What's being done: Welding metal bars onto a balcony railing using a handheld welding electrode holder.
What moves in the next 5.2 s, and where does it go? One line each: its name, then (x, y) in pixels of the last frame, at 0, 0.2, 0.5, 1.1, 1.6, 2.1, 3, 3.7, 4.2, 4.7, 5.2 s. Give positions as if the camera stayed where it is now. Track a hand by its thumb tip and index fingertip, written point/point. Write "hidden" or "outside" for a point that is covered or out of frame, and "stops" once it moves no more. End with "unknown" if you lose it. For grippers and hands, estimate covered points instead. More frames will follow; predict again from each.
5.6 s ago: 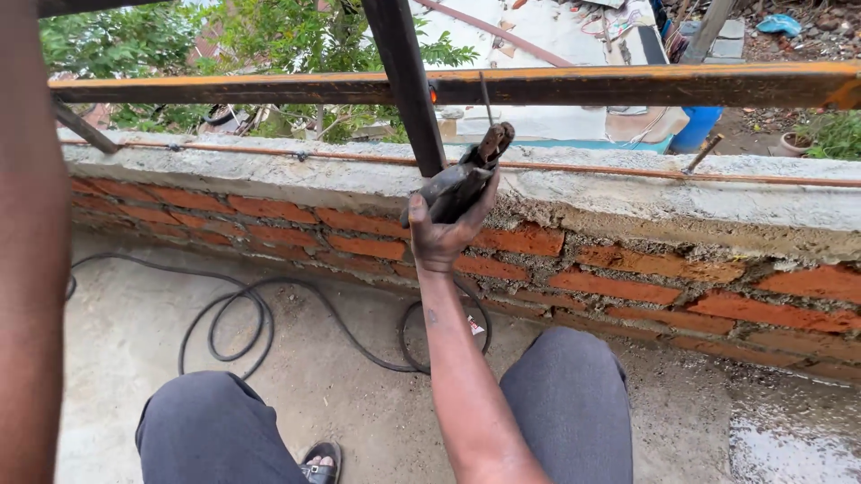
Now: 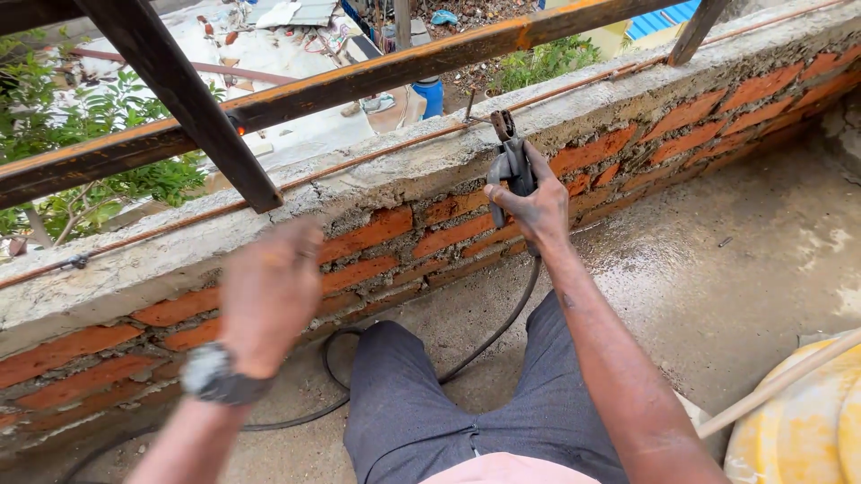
thin welding rod: hidden (395, 201) (454, 130) (456, 126) (457, 124) (456, 128) hidden hidden hidden hidden hidden
left hand: (297, 231)/(301, 220) (385, 220)/(382, 214) (419, 157)/(418, 148) (430, 125)/(432, 126) (433, 120)/(432, 123) (431, 125)/(431, 124) (472, 88)/(455, 93) (474, 92)/(468, 98) (481, 93)/(465, 96) (478, 94)/(466, 92) (462, 106)/(457, 117)

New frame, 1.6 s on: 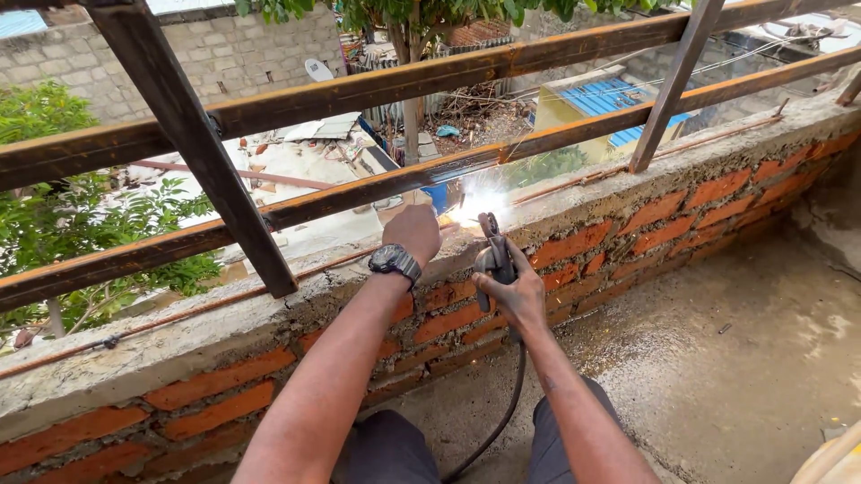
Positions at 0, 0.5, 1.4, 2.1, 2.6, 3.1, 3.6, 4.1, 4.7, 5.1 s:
black welding electrode holder with cable: (498, 259) (497, 261) (493, 261) (493, 261) (489, 263) (489, 262) (489, 261) (487, 261) (492, 258) (553, 318)
thin welding rod: (449, 225) (449, 228) hidden hidden hidden hidden hidden hidden (453, 257) (412, 367)
left hand: (428, 222)/(428, 224) (426, 225)/(427, 224) (463, 195)/(449, 199) (465, 197)/(460, 201) (471, 199)/(458, 200) (468, 200)/(458, 198) (454, 209)/(450, 218) (451, 238)/(446, 230) (458, 272)/(451, 286) (424, 391)/(420, 408)
right hand: (476, 280)/(510, 241) (476, 278)/(507, 241) (474, 285)/(506, 247) (471, 286)/(506, 246) (470, 286)/(505, 245) (468, 286)/(505, 245) (467, 287)/(502, 244) (468, 288)/(497, 241) (475, 285)/(492, 243) (548, 317)/(560, 288)

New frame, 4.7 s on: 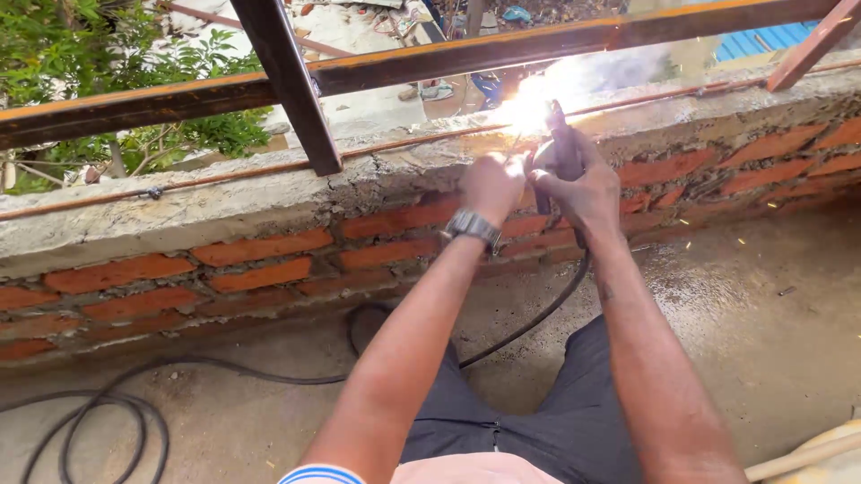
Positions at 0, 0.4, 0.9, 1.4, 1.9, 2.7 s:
black welding electrode holder with cable: (562, 151) (615, 229) (594, 317) (663, 334) (618, 292) (608, 301)
thin welding rod: (513, 147) (448, 255) (429, 270) (845, 203) (566, 252) (491, 246)
short rusty rebar stub: hidden (463, 281) (440, 303) hidden hidden hidden
left hand: (515, 164)/(504, 179) (457, 280)/(451, 295) (441, 300)/(439, 307) (813, 234)/(784, 209) (551, 244)/(543, 243) (465, 256)/(464, 252)
right hand: (536, 179)/(565, 134) (612, 227)/(631, 198) (622, 308)/(613, 307) (689, 340)/(676, 330) (595, 305)/(600, 293) (590, 303)/(600, 304)

